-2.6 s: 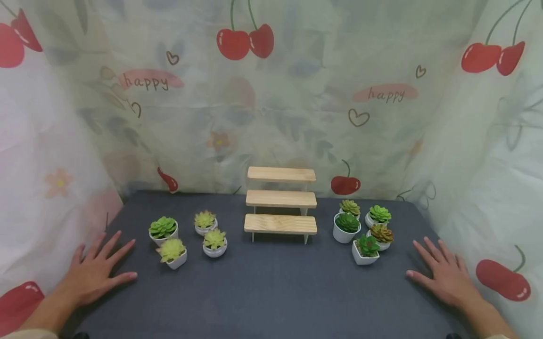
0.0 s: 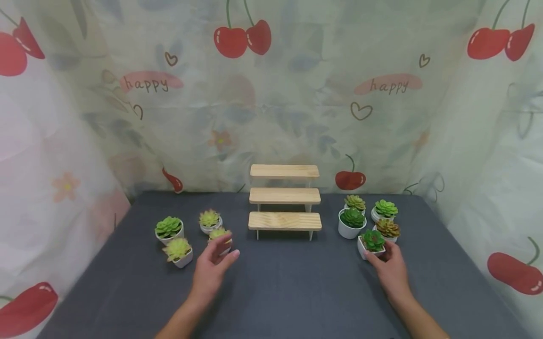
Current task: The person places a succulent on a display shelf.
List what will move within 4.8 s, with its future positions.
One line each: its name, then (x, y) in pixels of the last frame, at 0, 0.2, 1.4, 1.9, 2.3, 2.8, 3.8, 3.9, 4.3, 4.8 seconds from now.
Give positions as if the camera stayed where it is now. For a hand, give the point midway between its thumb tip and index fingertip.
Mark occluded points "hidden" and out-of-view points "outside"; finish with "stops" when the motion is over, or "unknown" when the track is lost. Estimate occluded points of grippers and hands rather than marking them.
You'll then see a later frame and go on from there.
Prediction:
green succulent in square white pot: (372, 245) (372, 245) (354, 242) (340, 233) (332, 227) (326, 209) (319, 163) (317, 162) (313, 155) (310, 159)
left hand: (236, 239) (245, 237) (256, 220) (255, 215) stops
right hand: (370, 242) (368, 241) (353, 237) (339, 229) (330, 223) (324, 207) (320, 164) (317, 161) (315, 155) (313, 159)

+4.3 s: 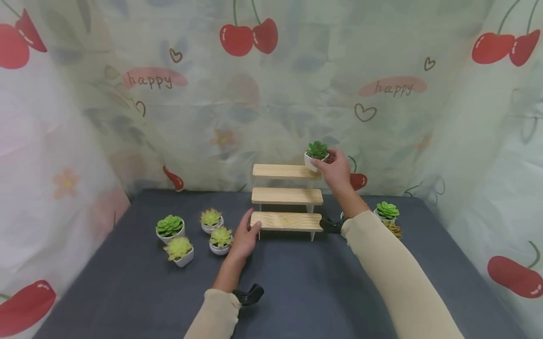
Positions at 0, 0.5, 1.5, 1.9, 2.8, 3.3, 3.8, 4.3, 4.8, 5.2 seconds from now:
right hand: (318, 155) (316, 159) (315, 158) (325, 163) (350, 186) (374, 201) (393, 215) (389, 228) (386, 231) (385, 232)

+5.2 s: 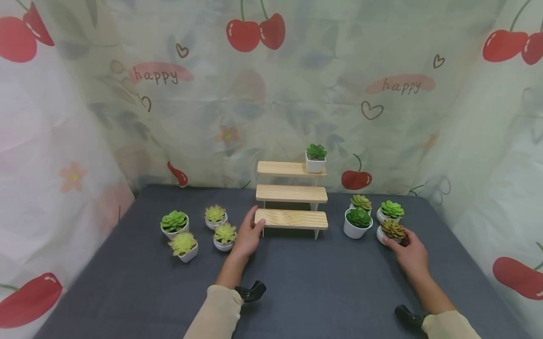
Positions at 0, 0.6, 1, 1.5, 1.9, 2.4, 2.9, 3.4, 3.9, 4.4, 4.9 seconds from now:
reddish-brown succulent in ribbed white pot: (391, 233) (389, 236) (392, 236) (394, 227) (387, 215) (363, 203) (337, 195) (323, 189) (317, 185) (309, 187) (300, 186)
right hand: (389, 231) (388, 233) (391, 232) (392, 223) (383, 213) (362, 200) (336, 193) (323, 187) (316, 186) (310, 186) (300, 187)

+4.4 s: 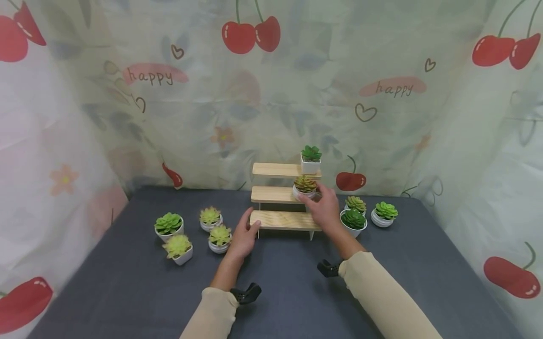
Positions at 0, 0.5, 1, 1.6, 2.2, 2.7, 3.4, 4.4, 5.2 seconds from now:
reddish-brown succulent in ribbed white pot: (305, 188) (295, 188) (289, 187) stops
dark green succulent in round white pot: (353, 223) (353, 223) (353, 223) (353, 223) (353, 223) (353, 223) (353, 223) (352, 224) (343, 215)
right hand: (305, 188) (295, 189) (290, 187) (290, 187) (306, 190) (326, 193) (349, 206) (352, 216) (343, 207)

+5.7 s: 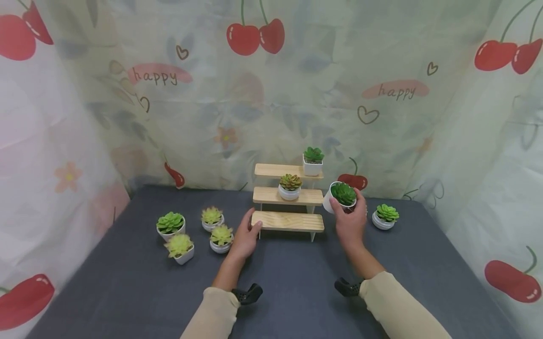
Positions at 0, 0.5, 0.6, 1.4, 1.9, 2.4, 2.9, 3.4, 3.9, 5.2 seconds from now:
dark green succulent in round white pot: (341, 198) (325, 190) (323, 189) (316, 187) stops
right hand: (340, 192) (324, 184) (322, 183) (318, 182) (318, 184) (328, 195) (342, 205) (351, 211) (357, 210) (356, 210)

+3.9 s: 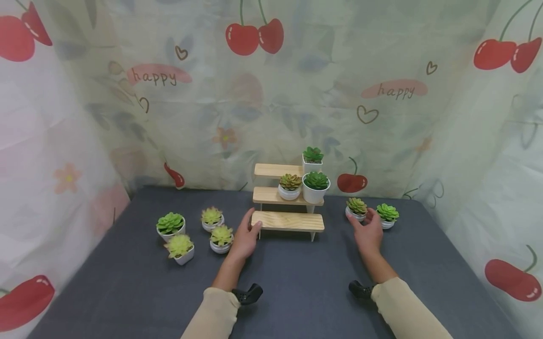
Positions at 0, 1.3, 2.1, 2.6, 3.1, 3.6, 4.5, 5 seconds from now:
olive-green succulent in ribbed white pot: (356, 210) (357, 210) (347, 220) (343, 220) (322, 215) (314, 215) (297, 214) (293, 214)
right hand: (356, 210) (356, 210) (348, 219) (342, 220) (323, 215) (314, 215) (298, 215) (295, 214)

